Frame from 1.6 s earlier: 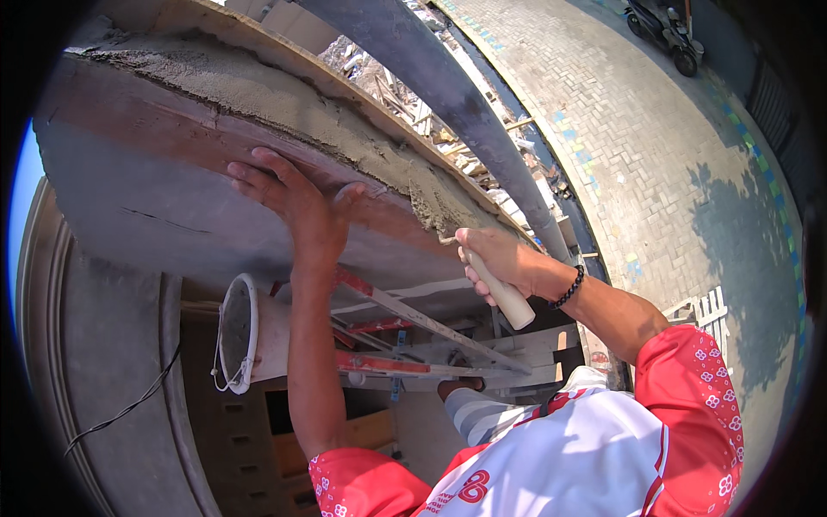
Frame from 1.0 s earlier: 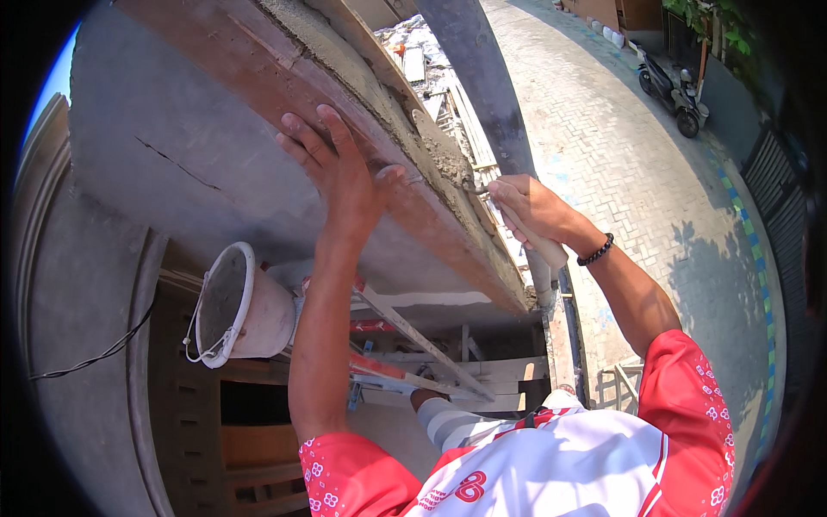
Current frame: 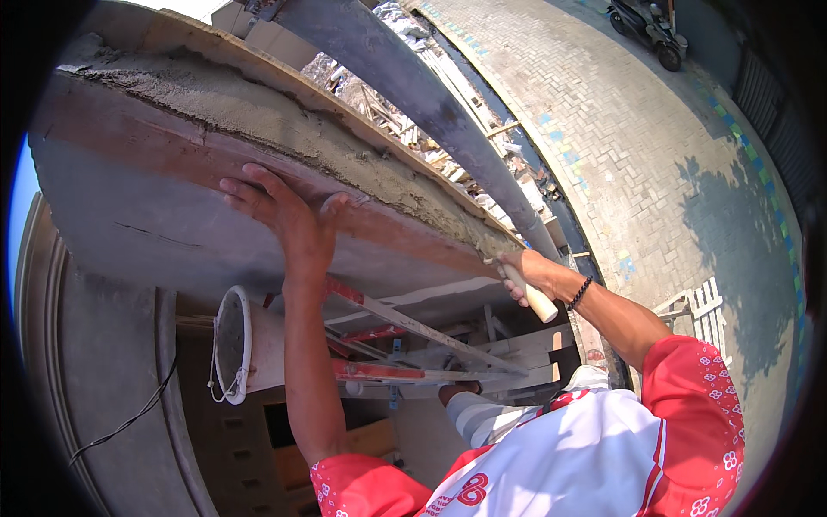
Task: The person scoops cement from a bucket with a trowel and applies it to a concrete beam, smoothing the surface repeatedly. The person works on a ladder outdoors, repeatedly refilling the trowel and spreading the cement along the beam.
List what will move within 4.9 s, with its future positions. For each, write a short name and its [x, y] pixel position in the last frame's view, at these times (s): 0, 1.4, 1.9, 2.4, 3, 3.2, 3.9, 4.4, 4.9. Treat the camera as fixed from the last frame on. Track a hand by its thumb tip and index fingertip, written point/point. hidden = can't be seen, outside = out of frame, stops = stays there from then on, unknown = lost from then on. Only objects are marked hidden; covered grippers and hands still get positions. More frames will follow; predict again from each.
cement trowel with wooden handle: [496, 262] [505, 269] [392, 162] [449, 188] [490, 257] [427, 225] [532, 291] [588, 296] [619, 319]
left hand: [347, 191]/[246, 166] [342, 192]/[246, 167] [356, 182]/[256, 155] [346, 188]/[249, 160] [346, 184]/[252, 160] [350, 180]/[258, 154] [351, 176]/[257, 150] [202, 357]/[162, 393] [210, 380]/[223, 364]
right hand: [498, 258]/[503, 276] [504, 264]/[508, 282] [394, 151]/[409, 169] [452, 178]/[475, 202] [494, 249]/[499, 266] [436, 215]/[446, 241] [529, 285]/[534, 299] [591, 318]/[597, 316] [618, 337]/[625, 335]

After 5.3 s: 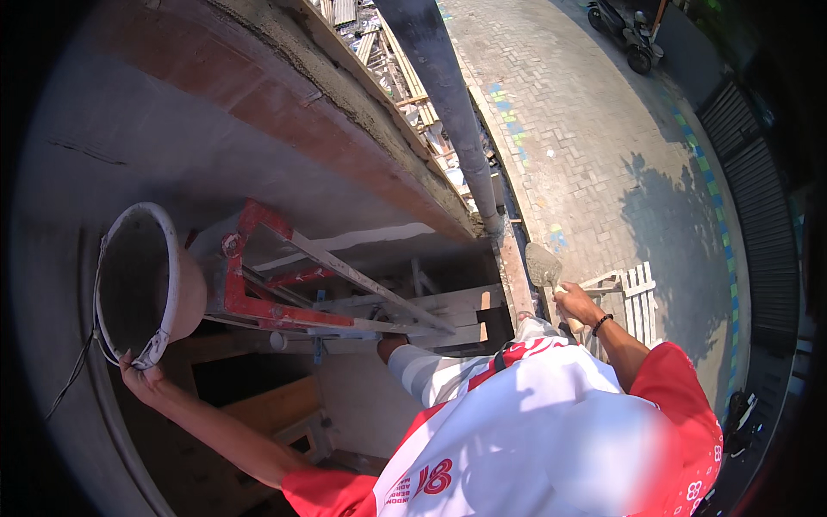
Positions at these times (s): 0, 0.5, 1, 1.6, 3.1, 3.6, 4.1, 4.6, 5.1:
cement trowel with wooden handle: [550, 277] [562, 191] [484, 272] [467, 292] [426, 147] [359, 118] [354, 111] [410, 131] [398, 119]
white plastic cement bucket: [147, 284] [353, 277] [434, 264] [429, 282] [402, 268] [406, 281] [406, 278] [400, 272] [395, 298]
left hand: [126, 352]/[128, 343] [304, 341]/[271, 295] [392, 307]/[377, 268] [400, 324]/[404, 266] [368, 310]/[341, 274] [373, 318]/[351, 282] [372, 312]/[351, 278] [366, 310]/[343, 272] [361, 337]/[338, 299]
right hand: [555, 297]/[555, 296] [563, 272]/[562, 228] [525, 303]/[512, 276] [501, 307]/[489, 294] [449, 205]/[432, 169] [365, 184]/[380, 131] [364, 185]/[371, 142] [425, 212]/[424, 161] [426, 126]/[424, 149]

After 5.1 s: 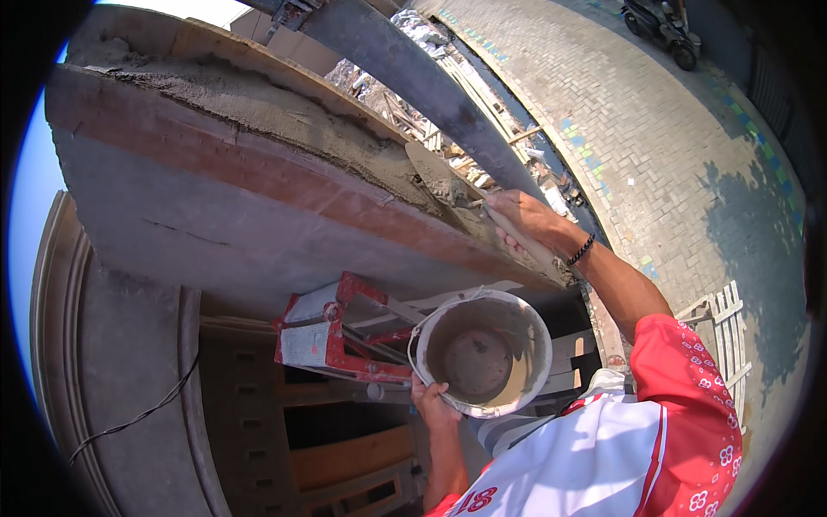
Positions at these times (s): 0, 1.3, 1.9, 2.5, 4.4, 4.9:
cement trowel with wooden handle: [465, 199] [466, 205] [466, 219] [459, 211] [557, 316] [664, 341]
white plastic cement bucket: [482, 354] [483, 359] [494, 346] [494, 350] [502, 347] [462, 376]
left hand: [446, 390]/[428, 357] [450, 390]/[434, 363] [458, 379]/[443, 352] [460, 384]/[446, 357] [475, 376]/[459, 353] [423, 398]/[414, 377]
right hand: [489, 204]/[492, 223] [481, 195]/[501, 217] [479, 210]/[487, 234] [475, 205]/[491, 229] [589, 335]/[587, 331] [661, 363]/[664, 357]

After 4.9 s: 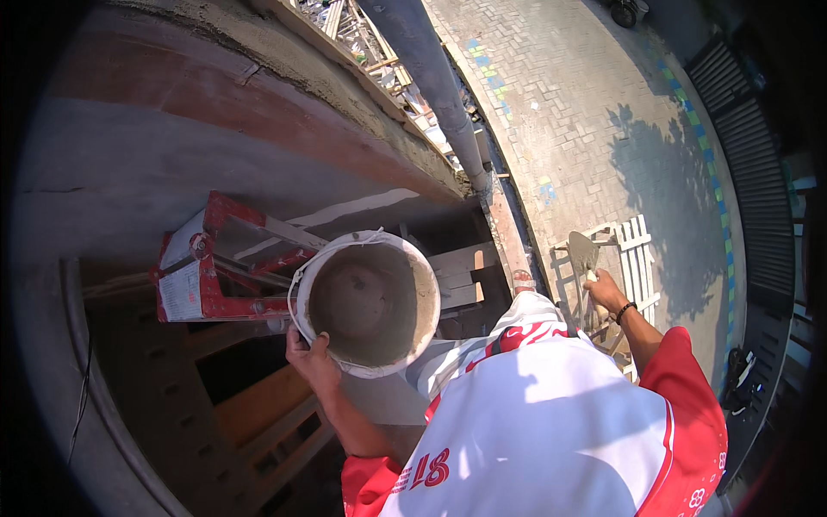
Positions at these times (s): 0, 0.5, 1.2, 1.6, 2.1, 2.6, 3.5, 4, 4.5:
cement trowel with wooden handle: [585, 262] [562, 211] [596, 240] [639, 254] [652, 270] [650, 276] [600, 219] [556, 197] [526, 210]
white plastic cement bucket: [366, 304] [395, 301] [533, 271] [584, 257] [604, 268] [607, 277] [564, 234] [523, 219] [493, 234]
left hand: [325, 338]/[310, 312] [354, 324]/[342, 303] [487, 292]/[474, 276] [259, 308]/[233, 350] [262, 293]/[246, 305] [259, 294]/[246, 306] [239, 309]/[230, 314] unknown
right hand: [585, 284]/[586, 279] [560, 243]/[563, 240] [589, 256]/[584, 252] [617, 261]/[617, 261] [633, 273]/[634, 274] [635, 279]/[637, 280] [586, 235]/[590, 232] [553, 216]/[555, 210] [525, 229]/[524, 222]

